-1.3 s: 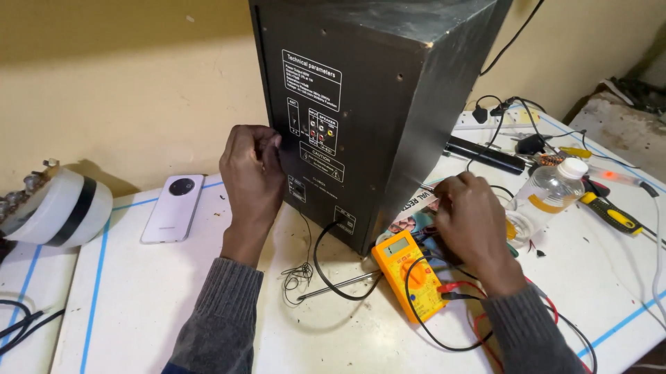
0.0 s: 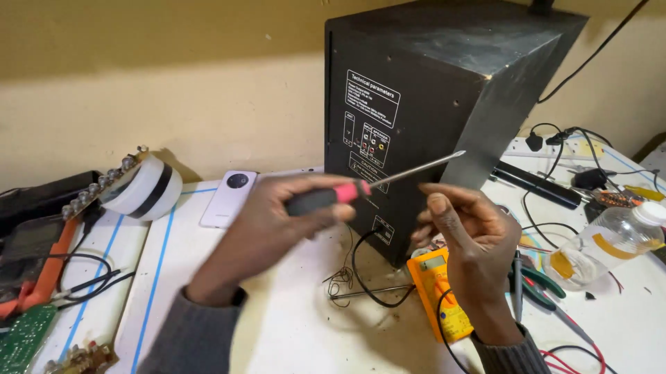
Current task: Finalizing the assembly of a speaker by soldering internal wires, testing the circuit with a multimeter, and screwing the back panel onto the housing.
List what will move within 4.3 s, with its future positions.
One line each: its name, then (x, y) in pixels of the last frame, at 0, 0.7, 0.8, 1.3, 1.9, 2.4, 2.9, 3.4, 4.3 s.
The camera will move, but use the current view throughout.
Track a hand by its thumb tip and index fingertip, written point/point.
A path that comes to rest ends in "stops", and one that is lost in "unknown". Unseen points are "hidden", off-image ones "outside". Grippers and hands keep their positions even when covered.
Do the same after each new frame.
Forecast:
pink and grey handled screwdriver: (362, 188) (261, 168) (263, 168) (266, 168) (267, 168) (270, 173) (279, 178) (276, 169) (286, 176)
left hand: (349, 214)/(356, 190) (251, 179)/(254, 161) (254, 179)/(256, 160) (257, 176)/(257, 162) (259, 175)/(256, 163) (246, 170)/(260, 160) (252, 160)/(274, 172) (275, 177)/(273, 158) (280, 171)/(283, 185)
right hand: (433, 200)/(426, 190) (412, 215)/(432, 227) (414, 213)/(432, 227) (415, 213)/(433, 227) (414, 213)/(435, 227) (413, 213)/(432, 229) (413, 211)/(427, 226) (410, 213)/(426, 228) (406, 214)/(419, 227)

